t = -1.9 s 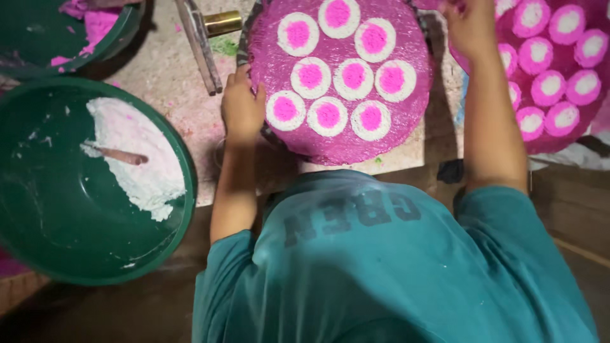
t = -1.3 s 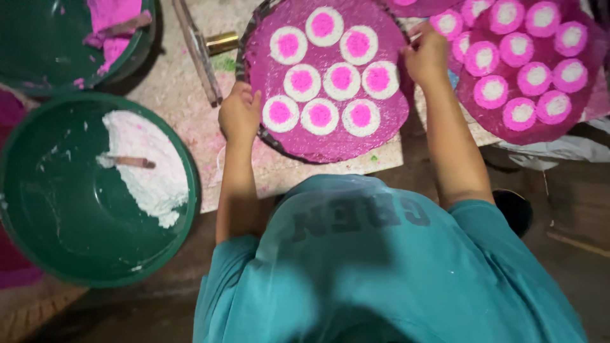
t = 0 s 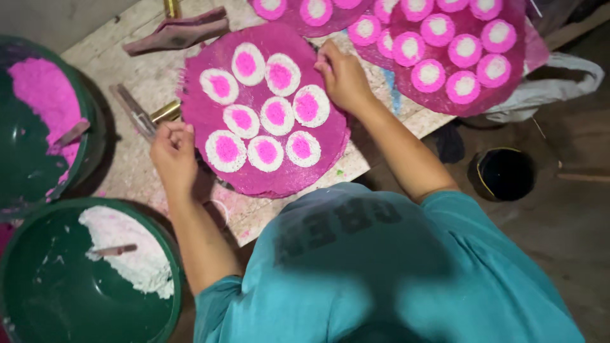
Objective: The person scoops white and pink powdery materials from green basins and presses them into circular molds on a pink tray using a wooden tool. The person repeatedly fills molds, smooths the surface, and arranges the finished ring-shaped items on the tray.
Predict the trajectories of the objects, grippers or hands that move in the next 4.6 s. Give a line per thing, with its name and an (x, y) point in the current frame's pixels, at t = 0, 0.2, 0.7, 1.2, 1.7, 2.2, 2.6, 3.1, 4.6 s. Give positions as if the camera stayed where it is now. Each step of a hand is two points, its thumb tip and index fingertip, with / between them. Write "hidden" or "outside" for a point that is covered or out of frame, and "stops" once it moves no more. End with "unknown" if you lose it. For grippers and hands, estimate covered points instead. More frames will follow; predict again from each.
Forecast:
pink mesh sheet with white-rimmed rounds: (265, 110) (318, 85) (416, 81) (429, 63) (444, 36) stops
white ring mold: (215, 213) (215, 213) (215, 213) (220, 213) (225, 212) (238, 218) (253, 148) (247, 132) (265, 121)
wooden dough press with brass barrel: (176, 33) (176, 33) (176, 33) hidden hidden hidden outside (192, 6) (172, 240)
left hand: (191, 126)/(188, 129) (238, 79)/(233, 79) (381, 29)/(373, 30) (244, 131)/(232, 125) (241, 211)/(213, 214) (228, 230)/(220, 233) (233, 165)/(227, 167) (229, 156)/(218, 151) (133, 321)/(147, 302)
right hand: (322, 61)/(328, 58) (408, 37)/(416, 36) (507, 97)/(511, 94) (420, 99)/(422, 89) (350, 101)/(340, 94) (339, 58)/(344, 39) (226, 21)/(221, 7) (206, 18)/outside (46, 219)/(4, 246)

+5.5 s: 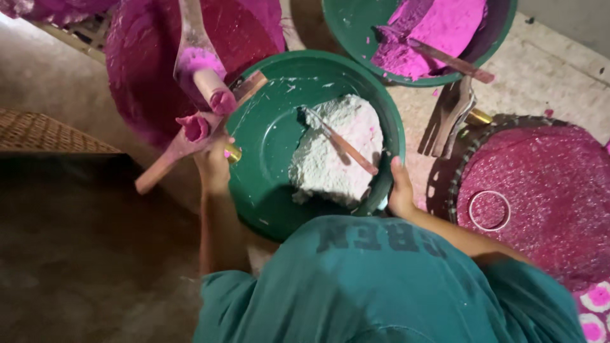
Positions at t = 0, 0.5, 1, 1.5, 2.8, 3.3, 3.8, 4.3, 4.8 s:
wooden dough press with brass barrel: (200, 119) (190, 105) (191, 83) (356, 8) outside outside outside (449, 68) (422, 53)
wooden-handled knife coated in pink dough: (446, 59) (446, 59) (441, 43) hidden hidden hidden (477, 31) (555, 66) (538, 52)
green basin of white dough: (313, 145) (355, 115) stops
left hand: (221, 130)/(218, 118) (211, 108)/(209, 103) (197, 86)/(196, 81) (376, 20)/(374, 23) outside outside outside (457, 64)/(457, 45) (446, 66)/(440, 48)
right hand: (398, 160)/(379, 160) (407, 121)/(424, 102) (468, 48)/(456, 31) outside (466, 5)/(465, 7) (455, 6)/(456, 8) (478, 38)/(468, 26) (581, 79)/(563, 58) (574, 94)/(571, 62)

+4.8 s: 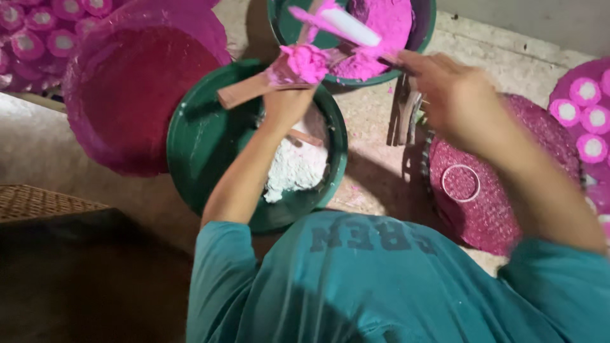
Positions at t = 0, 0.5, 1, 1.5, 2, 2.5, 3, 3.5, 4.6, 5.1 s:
wooden dough press with brass barrel: (297, 67) (296, 58) (302, 65) (315, 97) (314, 105) (304, 108) (284, 80) (274, 66) (242, 61) (416, 162)
wooden-handled knife coated in pink dough: (372, 50) (350, 85) (349, 99) (362, 90) (371, 105) (353, 102) (335, 98) (323, 100) (406, 34) hidden
left hand: (323, 74)/(314, 57) (310, 65)/(299, 44) (311, 64)/(302, 32) (329, 108)/(324, 69) (328, 121)/(324, 90) (318, 117)/(316, 78) (284, 73)/(268, 49) (291, 67)/(278, 45) (260, 87)/(263, 79) (418, 191)/(429, 167)
right hand: (420, 82)/(401, 54) (375, 120)/(362, 90) (363, 116)/(355, 93) (375, 106)/(364, 96) (377, 125)/(373, 112) (366, 120)/(362, 104) (365, 128)/(344, 94) (351, 120)/(342, 97) (400, 49)/(396, 43) (527, 184)/(547, 118)

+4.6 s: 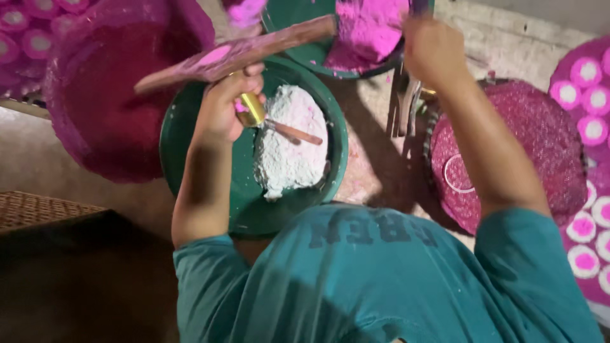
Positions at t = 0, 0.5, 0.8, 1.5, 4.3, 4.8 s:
white ring mold: (461, 173) (461, 173) (461, 173) (509, 196) (517, 206) (550, 213)
wooden dough press with brass barrel: (234, 59) (422, 163) (456, 212) outside (572, 209) outside
left hand: (253, 87)/(257, 78) (423, 190)/(434, 165) (455, 221)/(462, 204) (483, 181)/(484, 166) unknown
right hand: (399, 40)/(395, 33) (542, 186)/(563, 117) (480, 244)/(502, 224) outside outside/(597, 255) outside

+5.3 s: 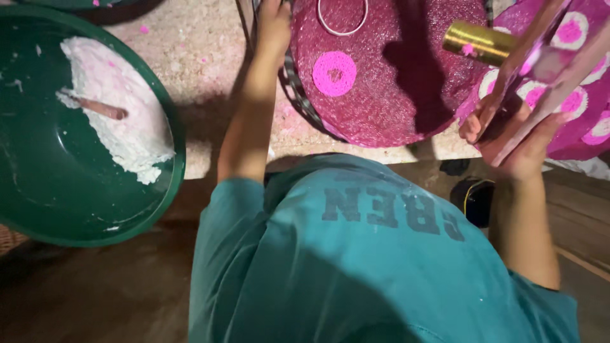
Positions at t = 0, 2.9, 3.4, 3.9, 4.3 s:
white ring mold: (342, 11) (342, 11) (330, 46) outside outside
wooden dough press with brass barrel: (534, 65) outside (491, 30) (500, 49) (400, 215)
right hand: (576, 121)/(493, 121) outside/(451, 15) (517, 65)/(466, 74) (474, 107)/(466, 115) (453, 220)/(442, 170)

